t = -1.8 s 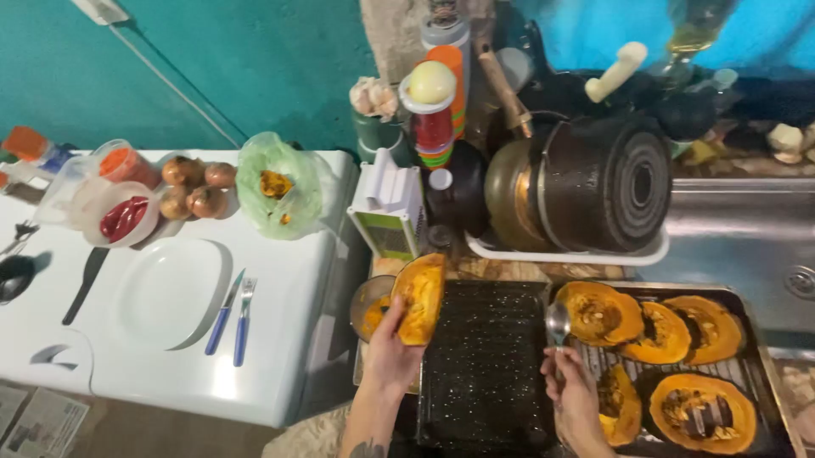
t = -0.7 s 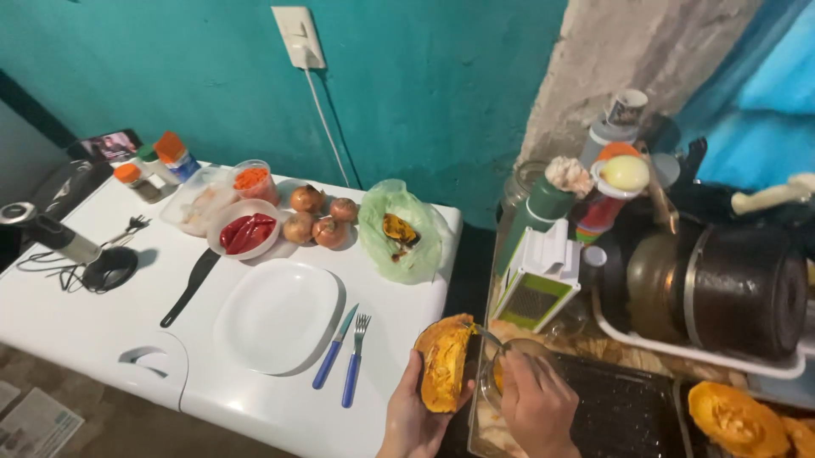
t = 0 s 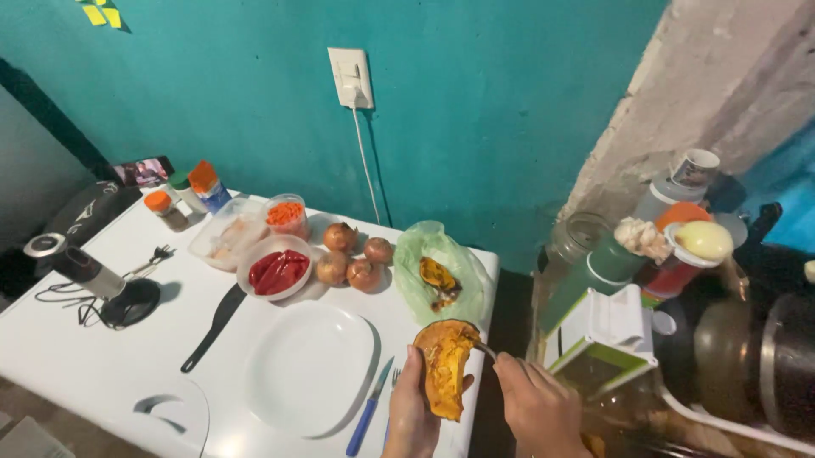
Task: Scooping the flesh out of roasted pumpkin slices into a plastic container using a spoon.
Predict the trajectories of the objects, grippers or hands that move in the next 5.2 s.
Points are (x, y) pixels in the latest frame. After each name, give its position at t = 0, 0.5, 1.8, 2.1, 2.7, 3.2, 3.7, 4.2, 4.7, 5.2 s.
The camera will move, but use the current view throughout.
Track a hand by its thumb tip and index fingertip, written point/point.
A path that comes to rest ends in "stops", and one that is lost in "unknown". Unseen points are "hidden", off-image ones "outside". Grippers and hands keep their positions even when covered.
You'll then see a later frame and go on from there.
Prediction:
roasted pumpkin slice: (444, 366) (411, 333) (407, 306) (408, 306) (410, 296) (420, 283) (424, 285) (426, 285) (423, 286) (416, 286)
metal spoon: (486, 350) (446, 308) (427, 301) (425, 303) (432, 288) (434, 289) (435, 278) (441, 302) (440, 311) (431, 307)
left hand: (408, 349)/(442, 338) (378, 319)/(406, 311) (373, 295)/(399, 294) (372, 292)/(397, 288) (376, 279)/(407, 280) (383, 265)/(411, 265) (392, 265)/(420, 267) (394, 264)/(422, 267) (391, 264)/(420, 266) (381, 276)/(409, 273)
right hand: (501, 367)/(504, 364) (461, 326)/(464, 316) (439, 311)/(438, 307) (438, 317)/(436, 308) (446, 303)/(442, 290) (437, 293)/(439, 296) (440, 287)/(443, 292) (443, 303)/(451, 316) (443, 315)/(452, 328) (439, 311)/(443, 325)

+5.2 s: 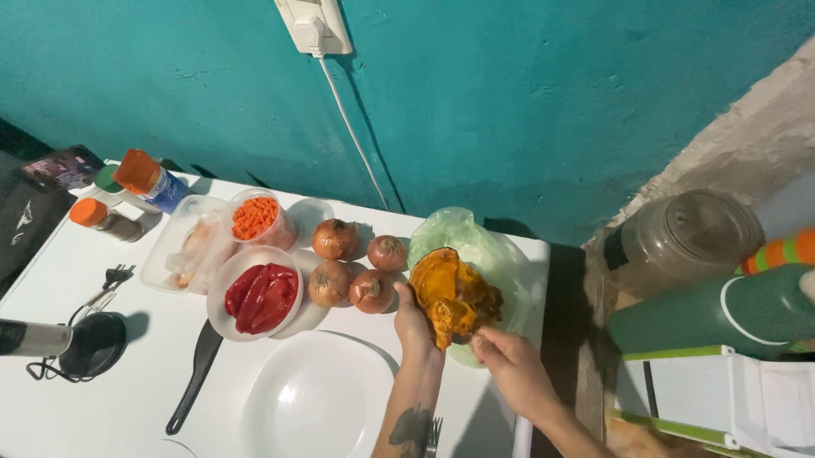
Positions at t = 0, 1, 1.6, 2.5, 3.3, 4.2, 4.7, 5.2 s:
roasted pumpkin slice: (441, 293) (418, 270) (400, 255) (428, 261) (381, 267) (399, 317) (519, 400) outside
metal spoon: (467, 335) (472, 326) (482, 320) (490, 307) (506, 308) (511, 291) (584, 395) outside
left hand: (395, 286)/(429, 274) (382, 280)/(405, 262) (371, 271)/(380, 249) (393, 273)/(397, 247) (343, 285)/(360, 263) (357, 324)/(390, 299) (466, 390)/(516, 369) outside
right hand: (478, 341)/(485, 359) (482, 330)/(485, 352) (489, 331)/(487, 352) (474, 300)/(491, 337) (487, 305)/(508, 334) (515, 315)/(512, 309) (602, 430)/(604, 410) outside

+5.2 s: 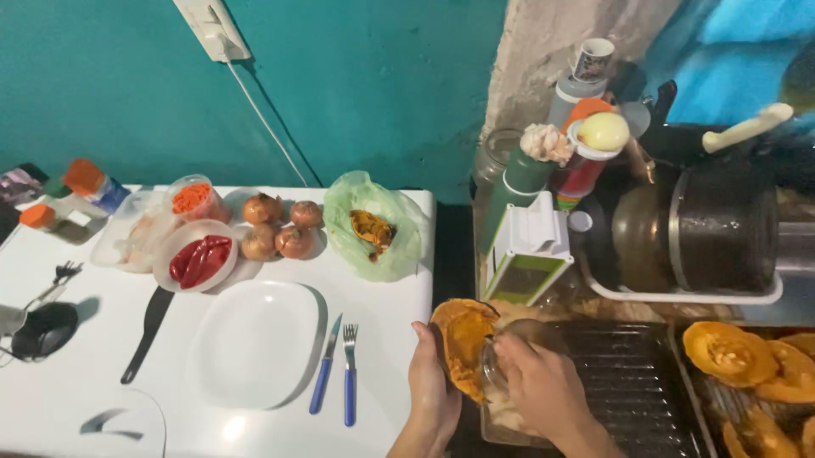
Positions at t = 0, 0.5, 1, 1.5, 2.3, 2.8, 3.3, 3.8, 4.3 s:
roasted pumpkin slice: (463, 343) (508, 378) (475, 348) (451, 368) (459, 364) (457, 367) (459, 370) stops
metal spoon: (490, 341) (537, 400) (558, 369) (549, 368) (544, 368) (525, 380) (527, 381) (529, 380) (526, 354)
left hand: (415, 325)/(458, 311) (458, 360)/(500, 352) (428, 349)/(461, 326) (424, 373)/(447, 352) (428, 360)/(456, 343) (426, 361)/(449, 340) (427, 366)/(453, 347) (423, 368)/(452, 349) (421, 372)/(452, 355)
right hand: (508, 357)/(500, 341) (542, 399)/(546, 422) (565, 379)/(564, 379) (568, 399)/(566, 374) (567, 410)/(561, 376) (551, 406)/(548, 388) (551, 403)/(544, 391) (550, 397)/(551, 390) (543, 374)/(552, 376)

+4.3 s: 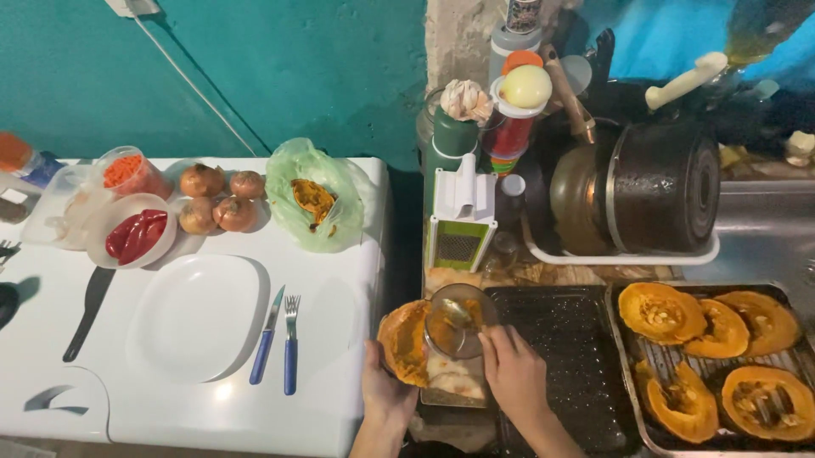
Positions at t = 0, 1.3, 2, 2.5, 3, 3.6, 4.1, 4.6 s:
roasted pumpkin slice: (405, 342) (431, 337) (438, 341) (441, 346) (439, 332) (442, 334) stops
metal spoon: (467, 319) (460, 332) (466, 326) (466, 337) (469, 322) (469, 339) (482, 316) (480, 306)
left hand: (366, 342)/(400, 324) (384, 337)/(423, 321) (395, 334)/(432, 320) (396, 327)/(441, 322) (391, 320)/(434, 309) (392, 308)/(432, 286) (404, 309)/(443, 303) (400, 310)/(446, 303)
right hand: (483, 338)/(492, 340) (483, 354)/(481, 336) (480, 351)/(483, 342) (471, 361)/(478, 358) (486, 351)/(492, 350) (481, 362)/(485, 357) (493, 334)/(497, 328) (490, 330)/(495, 328)

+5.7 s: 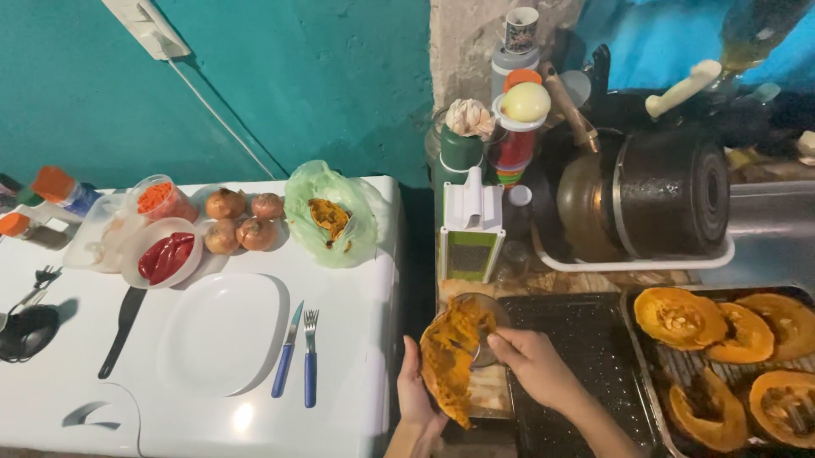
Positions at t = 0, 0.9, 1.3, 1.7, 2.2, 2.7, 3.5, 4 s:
roasted pumpkin slice: (450, 356) (491, 376) (503, 398) (514, 413) (511, 446) (455, 441) (432, 341) (450, 326)
metal spoon: (480, 327) (532, 354) (534, 363) (543, 364) (554, 374) (564, 356) (456, 329) (469, 343)
small piece of pumpkin skin: hidden (517, 332) (528, 345) (557, 358) (568, 390) (554, 372) stops
left hand: (404, 339)/(455, 330) (468, 340)/(495, 335) (490, 350)/(506, 342) (511, 369)/(527, 364) (517, 407)/(530, 421) (428, 418)/(456, 410) (405, 329)/(437, 321) (421, 309)/(447, 301)
right hand: (491, 338)/(503, 355) (526, 363)/(545, 338) (538, 390)/(516, 330) (548, 378)/(544, 351) (555, 395)/(563, 378) (560, 377)/(569, 354) (477, 359)/(477, 340) (477, 358)/(476, 352)

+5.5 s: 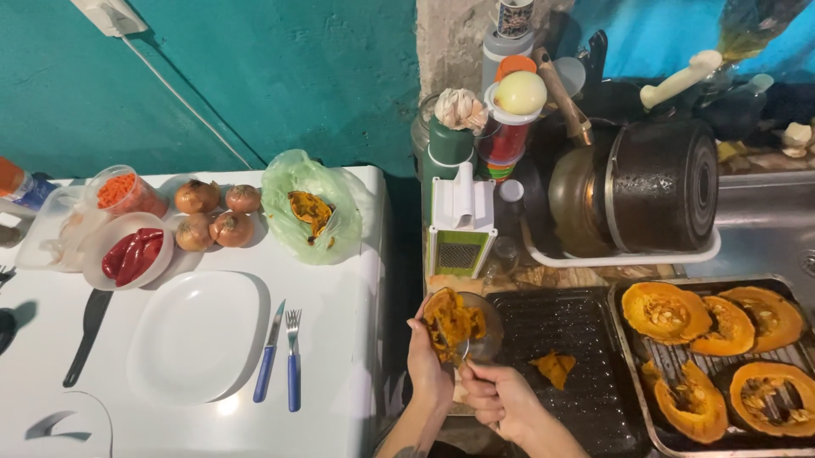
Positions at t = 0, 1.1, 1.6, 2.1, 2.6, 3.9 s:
roasted pumpkin slice: (447, 324) (435, 337) (432, 337) (415, 330) (451, 338) (455, 323)
metal spoon: (463, 355) (452, 342) (445, 342) (466, 341) (465, 348) (472, 340)
left hand: (409, 319)/(434, 296) (410, 337)/(426, 326) (411, 333)/(428, 327) (391, 328)/(404, 314) (436, 335)/(433, 323) (437, 324)/(434, 314)
right hand: (473, 362)/(472, 377) (458, 348)/(448, 369) (451, 350)/(460, 385) (466, 354)/(475, 369) (467, 346)/(464, 348) (485, 337)/(480, 338)

